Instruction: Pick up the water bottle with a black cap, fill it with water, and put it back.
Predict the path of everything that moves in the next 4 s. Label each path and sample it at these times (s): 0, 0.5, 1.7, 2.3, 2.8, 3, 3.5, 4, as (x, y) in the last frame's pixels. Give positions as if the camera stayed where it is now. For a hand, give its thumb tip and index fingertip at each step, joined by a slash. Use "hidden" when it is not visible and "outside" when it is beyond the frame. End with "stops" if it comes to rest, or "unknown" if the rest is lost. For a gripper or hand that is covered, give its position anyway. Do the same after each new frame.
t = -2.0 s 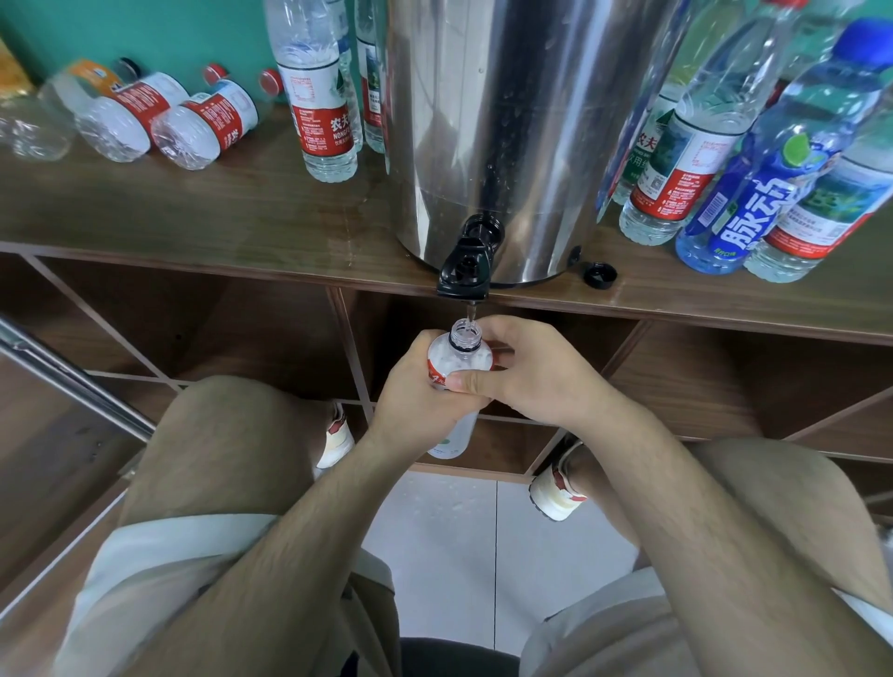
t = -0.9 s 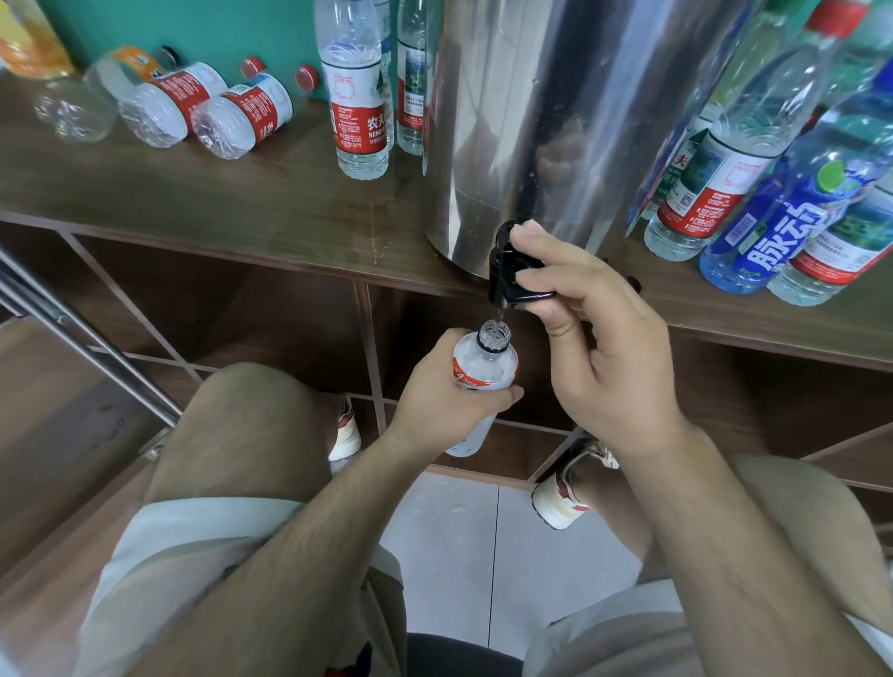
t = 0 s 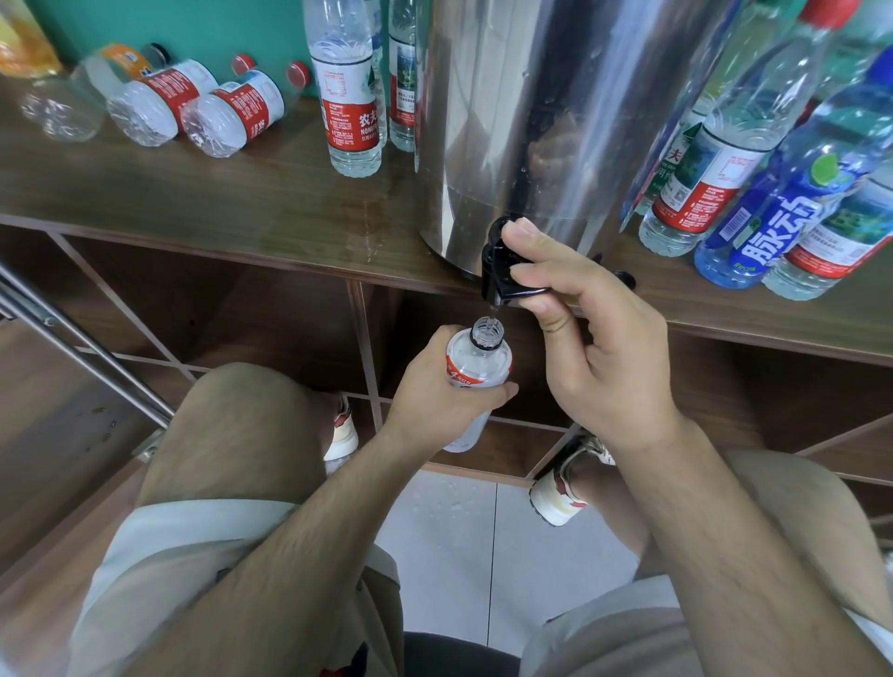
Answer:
white-labelled water bottle: (473, 385) (473, 385) (469, 388) (477, 408) (491, 428) (495, 443) (493, 468) (498, 469)
black bottle cap: (627, 281) (627, 281) (622, 284) (527, 352) (554, 382) (568, 391) (579, 401) (584, 402)
black dispenser tap lever: (515, 269) (516, 268) (508, 207) stops
left hand: (512, 387)/(479, 336) (511, 384)/(479, 336) (513, 383)/(477, 336) (521, 420)/(497, 370) (545, 451)/(527, 389) (555, 471)/(543, 404) (538, 497)/(553, 441) (542, 506)/(562, 451)
right hand: (534, 290)/(513, 265) (537, 285)/(516, 260) (605, 291)/(616, 266) (526, 370)/(524, 336) (576, 397)/(539, 371) (595, 406)/(560, 388) (613, 415)/(571, 400) (584, 442)/(565, 383)

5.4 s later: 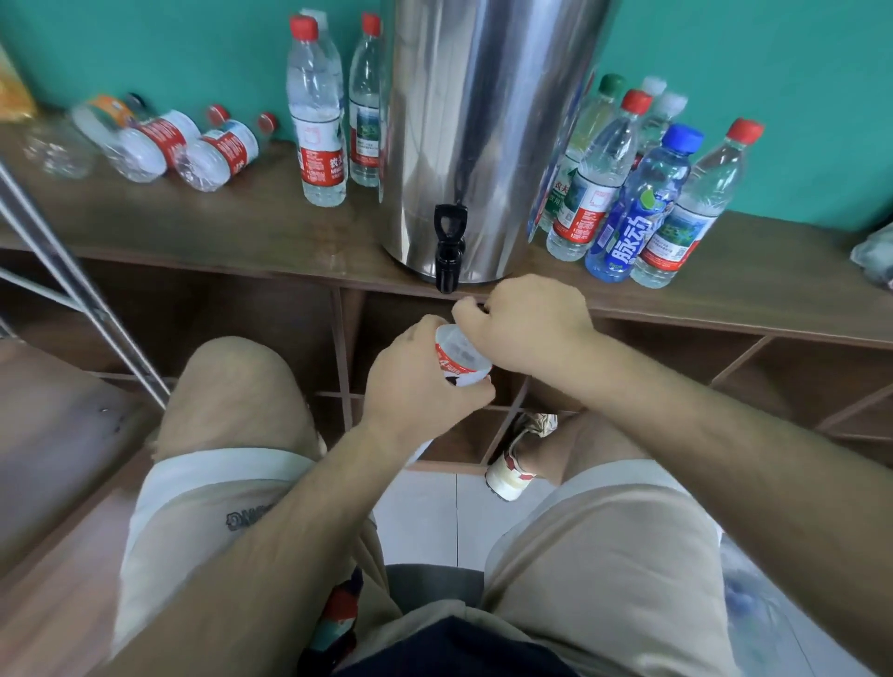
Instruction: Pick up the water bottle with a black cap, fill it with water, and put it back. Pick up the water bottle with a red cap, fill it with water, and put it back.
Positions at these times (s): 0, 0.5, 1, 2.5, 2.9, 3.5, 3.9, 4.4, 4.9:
white-labelled water bottle: (444, 384) (333, 259) (301, 166) (335, 140) stops
black bottle cap: hidden hidden (294, 71) (329, 48) stops
clear water bottle with red label: (220, 154) (220, 154) (220, 154) (220, 142) (244, 161) (294, 181) (318, 235) (407, 391) (398, 370)
red bottle cap: (266, 123) (266, 123) (266, 123) (262, 108) (242, 119) (264, 110) (296, 107) (486, 359) (487, 349)
left hand: (489, 382)/(458, 347) (389, 216)/(342, 180) (338, 134)/(302, 112) unknown
right hand: (468, 290)/(508, 331) (316, 89)/(385, 143) (324, 163)/(337, 104) (168, 161)/(173, 122) (212, 193)/(217, 158) (277, 221)/(289, 183) (326, 318)/(326, 266) (468, 351)/(474, 401) (470, 339)/(480, 370)

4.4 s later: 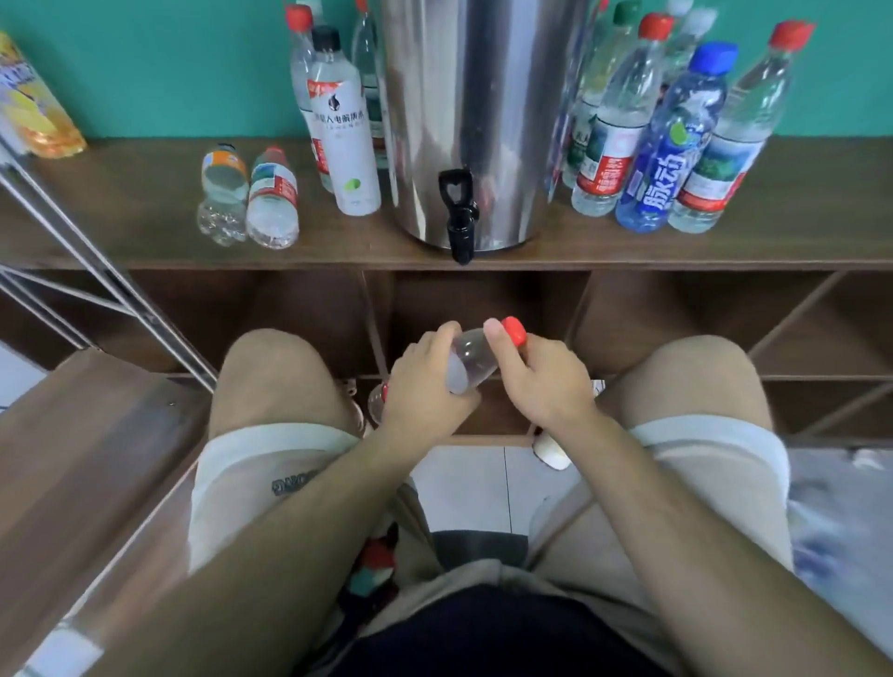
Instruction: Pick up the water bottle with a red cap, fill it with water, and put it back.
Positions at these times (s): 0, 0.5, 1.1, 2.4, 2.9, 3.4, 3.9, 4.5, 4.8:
clear water bottle with red label: (440, 371) (430, 353) (444, 355) (467, 325) (466, 323) (463, 325) (466, 331) stops
red bottle cap: (513, 332) (514, 322) (571, 268) hidden (564, 243) stops
black dispenser tap lever: (456, 188) (456, 188) (456, 188) (455, 208) (455, 239) stops
left hand: (479, 391)/(464, 341) (462, 376)/(456, 320) (474, 362)/(450, 318) (495, 328)/(465, 290) (495, 324)/(469, 291) (489, 333)/(465, 295) (489, 342)/(465, 301) stops
right hand: (490, 324)/(504, 375) (494, 313)/(509, 344) (555, 271)/(580, 252) (456, 219)/(444, 204) (485, 282)/(488, 251) (456, 292)/(457, 278) (456, 297)/(459, 290) stops

